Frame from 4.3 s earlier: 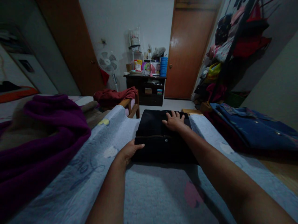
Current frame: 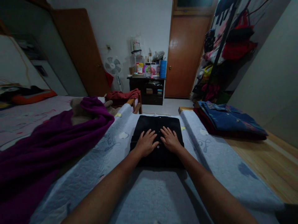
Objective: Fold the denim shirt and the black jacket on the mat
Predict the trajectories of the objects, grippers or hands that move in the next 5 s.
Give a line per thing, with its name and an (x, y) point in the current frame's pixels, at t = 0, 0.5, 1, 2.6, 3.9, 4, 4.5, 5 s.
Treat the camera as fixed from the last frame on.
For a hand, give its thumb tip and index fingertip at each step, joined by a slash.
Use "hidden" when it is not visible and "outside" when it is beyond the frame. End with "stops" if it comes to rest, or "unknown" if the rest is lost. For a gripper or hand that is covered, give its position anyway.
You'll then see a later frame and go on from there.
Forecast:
folded black jacket: (158, 140) (158, 141) (158, 140) (161, 141) (161, 178) stops
left hand: (159, 143)/(159, 136) (144, 134)/(137, 125) unknown
right hand: (162, 138)/(161, 130) (174, 133)/(181, 128) (174, 133)/(173, 133) (177, 138)/(175, 134) (168, 183)/(164, 167) (168, 183)/(164, 166) (168, 163)/(167, 149) (174, 158)/(172, 145)

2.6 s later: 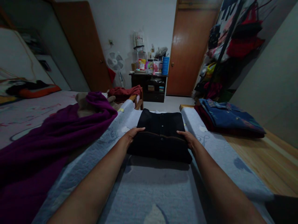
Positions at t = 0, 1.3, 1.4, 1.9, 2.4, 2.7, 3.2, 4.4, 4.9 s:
folded black jacket: (161, 136) (161, 173) stops
left hand: (146, 130)/(146, 131) (163, 175)/(161, 160) (163, 177)/(160, 159) (166, 183)/(161, 160) (168, 181)/(168, 162) (172, 182)/(166, 162) (172, 183)/(167, 162) (173, 184)/(167, 163) (168, 180)/(165, 163)
right hand: (176, 133)/(175, 130) (167, 173)/(163, 159) (166, 173)/(164, 159) (167, 156)/(166, 143) (173, 151)/(171, 139) (175, 173)/(171, 158) (171, 155)/(171, 143) (175, 156)/(175, 146) (172, 164)/(169, 153)

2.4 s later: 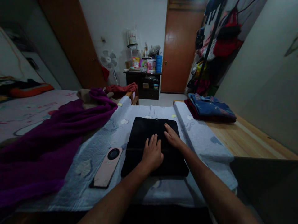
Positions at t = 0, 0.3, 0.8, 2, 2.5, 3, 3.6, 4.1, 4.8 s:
left hand: (161, 153)/(160, 141) (164, 154)/(159, 141) (164, 155)/(160, 141) (164, 155)/(159, 142) (160, 153)/(158, 141) (154, 146)/(157, 137) (144, 132)/(147, 127) (151, 141)/(153, 132) (146, 129)/(148, 123)
right hand: (165, 133)/(163, 125) (166, 149)/(163, 139) (163, 137)/(163, 128) (166, 137)/(166, 130) (164, 143)/(161, 135) (161, 143)/(161, 136) (154, 146)/(154, 137) (150, 150)/(151, 140) unknown

